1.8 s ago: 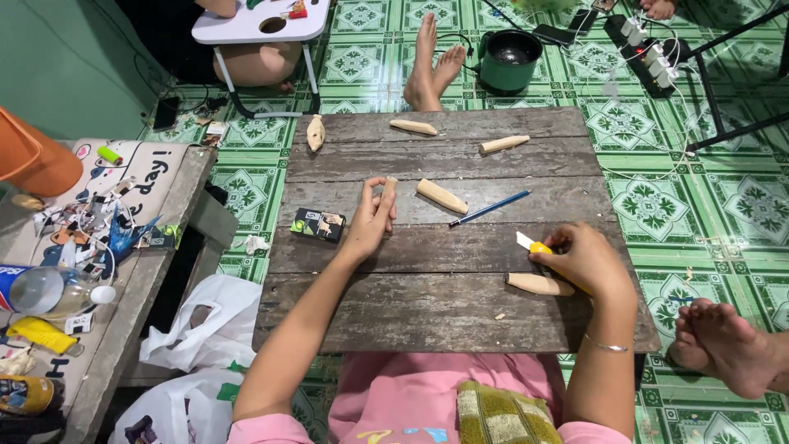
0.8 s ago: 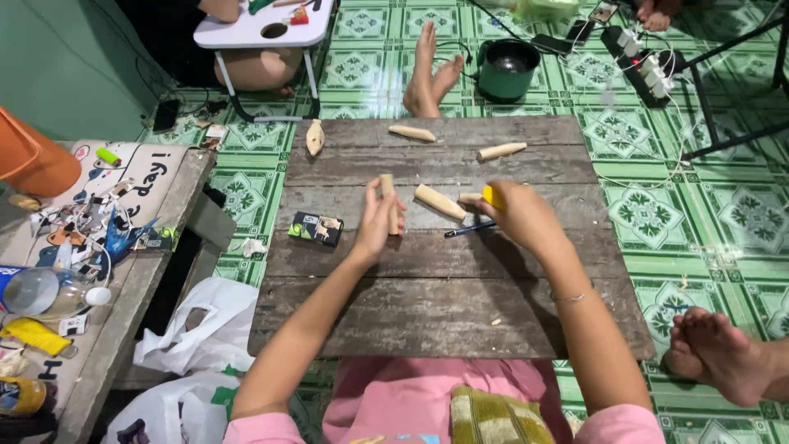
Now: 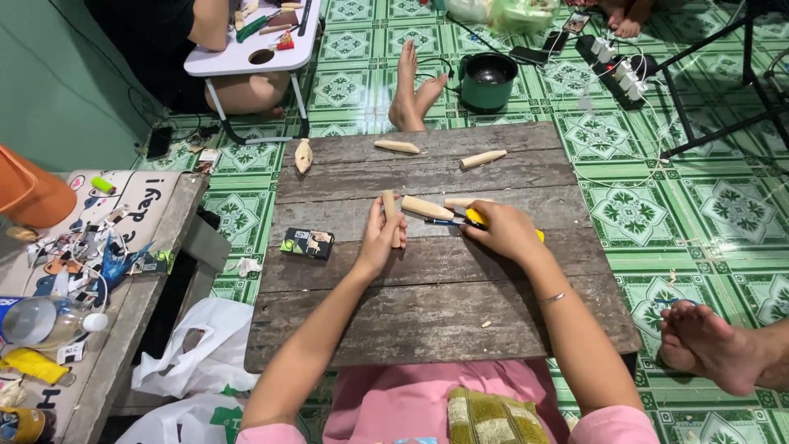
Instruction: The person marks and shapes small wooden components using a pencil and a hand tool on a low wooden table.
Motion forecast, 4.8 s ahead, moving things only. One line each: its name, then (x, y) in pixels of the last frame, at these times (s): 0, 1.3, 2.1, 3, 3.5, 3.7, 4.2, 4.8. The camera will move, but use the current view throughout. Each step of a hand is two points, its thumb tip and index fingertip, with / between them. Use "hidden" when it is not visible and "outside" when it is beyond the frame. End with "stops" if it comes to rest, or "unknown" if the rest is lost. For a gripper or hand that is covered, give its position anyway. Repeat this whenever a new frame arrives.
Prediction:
yellow utility knife: (483, 221) (450, 234) (451, 236) (443, 232) (440, 235) (440, 232) stops
cylindrical wooden dowel: (392, 218) (407, 233) stops
left hand: (400, 214)/(396, 195) (423, 231)/(424, 208) (426, 227)/(427, 210) (431, 231)/(429, 212) (435, 243)/(427, 225) (432, 240)/(424, 227) (436, 235)/(425, 227) (434, 233)/(420, 228)
right hand: (467, 234)/(469, 214) (432, 238)/(420, 211) (432, 238)/(419, 213) (441, 219)/(457, 240) (445, 220)/(459, 243) (447, 218)/(461, 243) stops

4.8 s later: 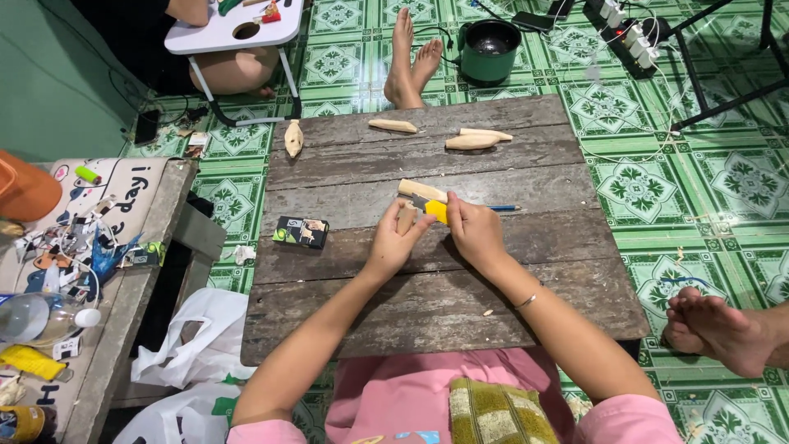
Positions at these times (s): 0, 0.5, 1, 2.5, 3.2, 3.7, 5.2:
left hand: (432, 218)/(417, 214) (436, 230)/(426, 194) (434, 226)/(423, 202) (440, 221)/(422, 207) (437, 225)/(424, 209) (444, 220)/(429, 206) (434, 219)/(415, 222)

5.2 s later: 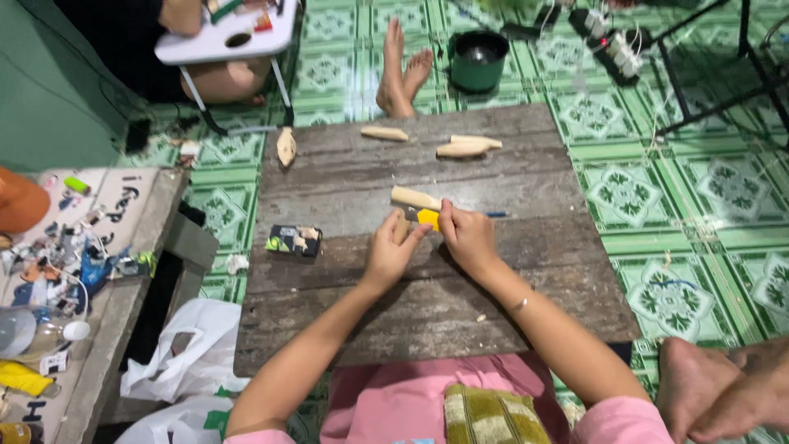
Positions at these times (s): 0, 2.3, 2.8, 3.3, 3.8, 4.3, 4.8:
yellow utility knife: (430, 218) (454, 209) (453, 213) (458, 213) (462, 210) (446, 205) (441, 210)
cylindrical wooden dowel: (401, 229) (424, 223) (423, 228) (428, 226) (428, 219) (419, 206) (419, 207)
left hand: (428, 226)/(409, 230) outside/(296, 440) unknown
right hand: (440, 206)/(451, 233) (427, 202)/(426, 207) (426, 204)/(423, 210) (433, 203)/(430, 209) (430, 202)/(439, 211) (447, 199)/(454, 212) (447, 198)/(457, 217)

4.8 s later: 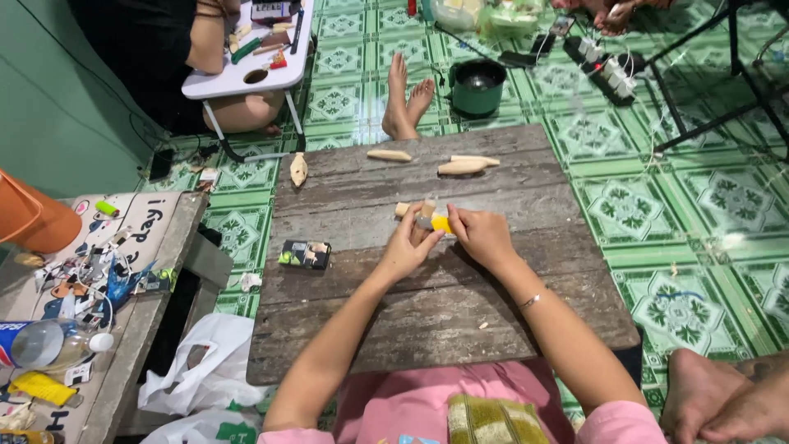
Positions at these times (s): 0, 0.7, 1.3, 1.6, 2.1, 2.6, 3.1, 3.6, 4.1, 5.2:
yellow utility knife: (443, 224) (443, 224) (443, 226) (443, 225) (444, 224) (455, 212) (441, 226) stops
left hand: (444, 234)/(433, 203) (441, 234)/(429, 207) (444, 232)/(430, 204) (443, 234)/(430, 207) (444, 229)/(430, 206) (443, 224)/(430, 218) (446, 230)/(436, 212) (448, 230)/(435, 223) (444, 233)/(435, 217) (445, 231)/(432, 230)
right hand: (447, 213)/(457, 231) (451, 210)/(460, 232) (451, 211)/(460, 233) (452, 210)/(461, 234) (452, 209)/(460, 234) (466, 199)/(464, 227) (449, 211)/(459, 234) stops

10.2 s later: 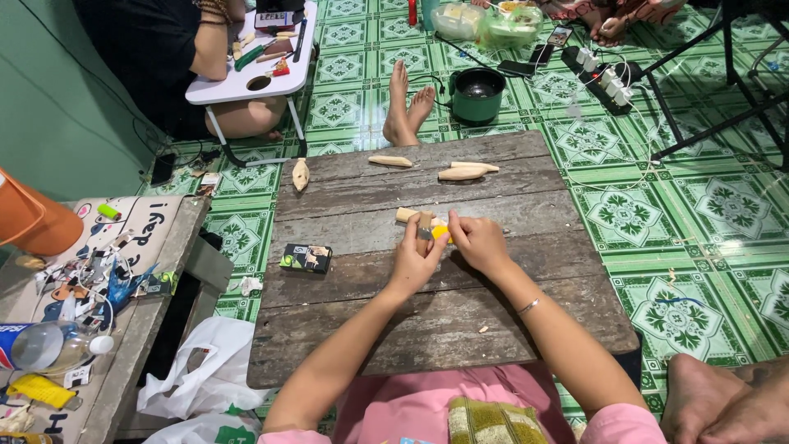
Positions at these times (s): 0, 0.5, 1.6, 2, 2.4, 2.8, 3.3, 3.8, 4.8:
yellow utility knife: (441, 232) (461, 212) (507, 189) (490, 172) (479, 182) (472, 209) (465, 194) (440, 225) (450, 225)
cylindrical wooden dowel: (423, 233) (415, 225) (371, 216) stops
thick spindle-shaped wooden piece: (462, 173) (462, 173) (462, 173) (462, 175) (462, 173) (444, 221) (422, 232) (412, 231) (415, 226)
tapered wooden piece with flat end: (409, 216) (409, 216) (426, 216) (423, 216) (420, 212) (406, 213) stops
left hand: (447, 235)/(433, 219) (435, 225)/(424, 213) (416, 226)/(418, 201) (415, 226)/(418, 199) (411, 225)/(414, 198) (448, 241)/(427, 195) (440, 231)/(438, 216) (402, 210)/(425, 211) (432, 221)/(431, 212)
right hand: (448, 213)/(460, 243) (471, 198)/(474, 231) (501, 197)/(507, 189) (484, 185)/(488, 160) (480, 192)/(476, 173) (458, 222)/(452, 203) (461, 197)/(457, 200) (428, 231)/(424, 204) (440, 232)/(444, 226)

